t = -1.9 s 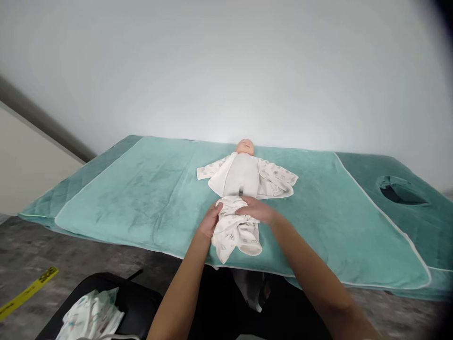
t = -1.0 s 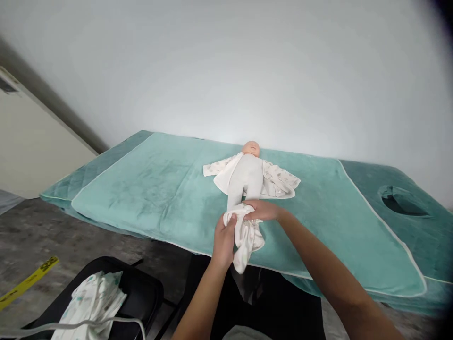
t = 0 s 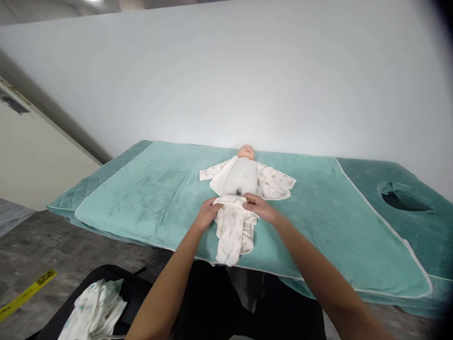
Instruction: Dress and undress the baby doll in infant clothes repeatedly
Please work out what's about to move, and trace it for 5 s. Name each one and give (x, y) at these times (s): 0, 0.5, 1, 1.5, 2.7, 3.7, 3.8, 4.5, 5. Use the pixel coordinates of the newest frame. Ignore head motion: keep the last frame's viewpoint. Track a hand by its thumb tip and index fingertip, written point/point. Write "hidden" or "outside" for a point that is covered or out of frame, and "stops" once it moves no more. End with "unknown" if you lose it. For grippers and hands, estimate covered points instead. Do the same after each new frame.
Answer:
white patterned baby pants: (234, 227) (229, 216) (226, 220) (221, 224) (226, 220) (233, 219) stops
left hand: (223, 204)/(222, 206) (223, 175)/(218, 184) (226, 178)/(221, 185) (223, 177)/(221, 171) (229, 187)/(226, 186) (227, 186)/(227, 185) (224, 188)/(227, 185) (228, 195)/(227, 189) (229, 187)/(230, 183)
right hand: (243, 202)/(244, 206) (254, 188)/(254, 193) (251, 194)/(253, 199) (240, 209)/(242, 210) (242, 189)/(251, 188) (259, 198)/(257, 195) (260, 196)/(258, 194) (260, 192)/(263, 191) (261, 183)/(262, 180)

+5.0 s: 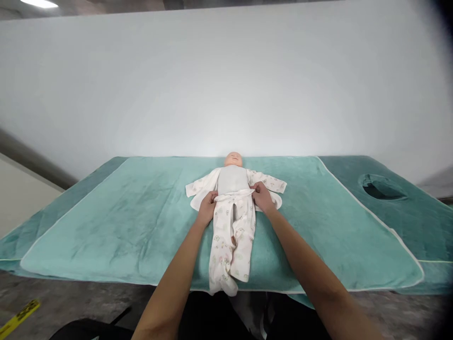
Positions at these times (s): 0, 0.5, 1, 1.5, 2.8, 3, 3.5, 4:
white patterned baby pants: (231, 236) (232, 235) (233, 240) (233, 238) (236, 234) (236, 231) (234, 226) (235, 227)
left hand: (221, 201)/(221, 196) (219, 195)/(217, 190) (216, 200)/(218, 190) (216, 197)/(218, 192) (218, 184)/(216, 185) (216, 177)/(214, 179) (217, 183)/(220, 181) (219, 189)/(221, 185)
right hand: (254, 192)/(255, 188) (251, 187)/(247, 186) (249, 194)/(245, 182) (253, 194)/(245, 188) (247, 180)/(248, 182) (247, 176)/(249, 180) (249, 181)/(250, 180) (247, 190)/(245, 188)

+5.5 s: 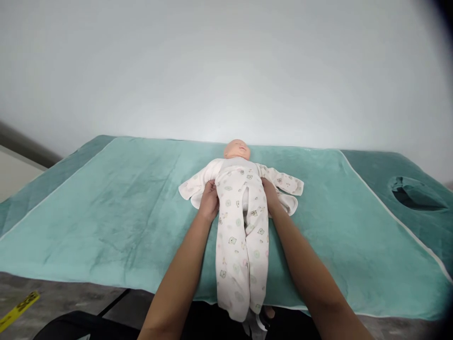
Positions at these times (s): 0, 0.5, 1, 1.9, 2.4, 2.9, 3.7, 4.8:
white patterned baby pants: (242, 236) (240, 231) (239, 232) (239, 232) (247, 230) (261, 232) (257, 242) (268, 268)
white patterned baby shirt: (264, 175) (264, 175) (264, 175) (264, 175) (264, 175) (264, 175) (264, 175) (243, 184)
baby doll: (237, 150) (240, 151) (244, 153) (244, 153) (244, 153) (252, 152) (245, 156) (243, 155)
left hand: (225, 186)/(220, 183) (223, 183)/(224, 178) (228, 264)/(222, 244) (222, 304)/(227, 294) (229, 210)/(232, 208) (247, 217)/(243, 210) (235, 227)/(235, 222) (206, 209)/(197, 202)

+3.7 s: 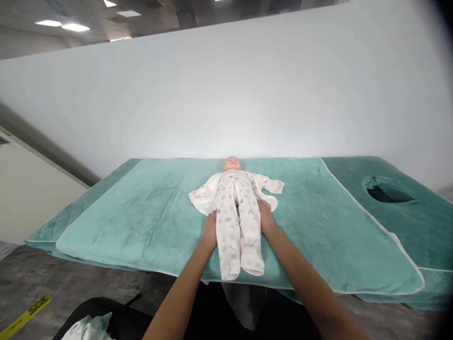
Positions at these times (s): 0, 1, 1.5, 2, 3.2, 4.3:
white patterned baby pants: (238, 225) (236, 234) stops
white patterned baby shirt: (255, 186) (237, 189) stops
left hand: (225, 218)/(227, 216) (204, 205)/(198, 200) (206, 203)/(195, 200) (205, 205)/(201, 203) (242, 214)/(247, 212) (196, 192)/(193, 189)
right hand: (251, 210)/(244, 206) (255, 187)/(257, 190) (238, 186)/(236, 180) (239, 193)/(237, 184) (279, 198)/(280, 196) (279, 187)/(283, 187)

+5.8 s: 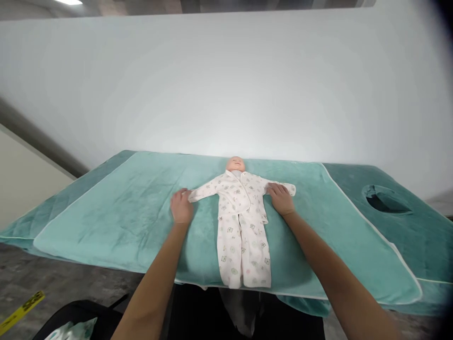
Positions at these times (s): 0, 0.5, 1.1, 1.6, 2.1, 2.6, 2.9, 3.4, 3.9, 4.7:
left hand: (191, 201)/(194, 195) (223, 247)/(224, 239) (230, 293)/(244, 281) (230, 282)/(238, 280) (230, 171)/(231, 173) (235, 169)/(237, 171) (238, 166)/(239, 169) (238, 166)/(238, 170) (238, 166)/(239, 169) (238, 168)/(239, 165)
right hand: (272, 193)/(267, 191) (273, 201)/(270, 200) (255, 292)/(246, 287) (255, 293)/(247, 285) (238, 173)/(243, 179) (242, 165)/(242, 170) (241, 165)/(240, 170) (242, 166)/(241, 169) (241, 167)/(240, 170) (238, 170)/(240, 168)

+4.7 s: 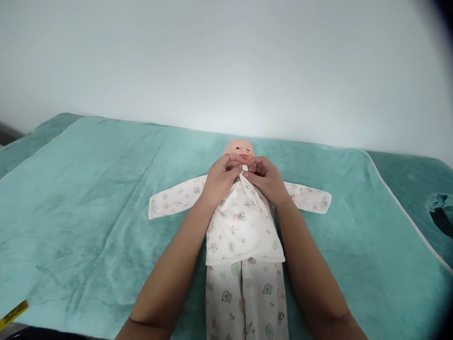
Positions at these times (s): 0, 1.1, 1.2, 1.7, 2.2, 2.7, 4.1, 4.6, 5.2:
left hand: (245, 167)/(246, 161) (240, 172)/(250, 171) (245, 172)/(250, 173) (239, 170)/(242, 172) (246, 187)/(244, 194) (254, 187)/(248, 194) (251, 186)/(253, 183) (248, 186)/(250, 186) (242, 212)/(237, 223)
right hand: (245, 172)/(248, 165) (246, 200)/(264, 202) (249, 198)/(263, 202) (259, 190)/(264, 196) (254, 187)/(259, 197) (253, 184)/(254, 189) (250, 191)/(255, 183) (250, 190)/(256, 188) (254, 208)/(266, 216)

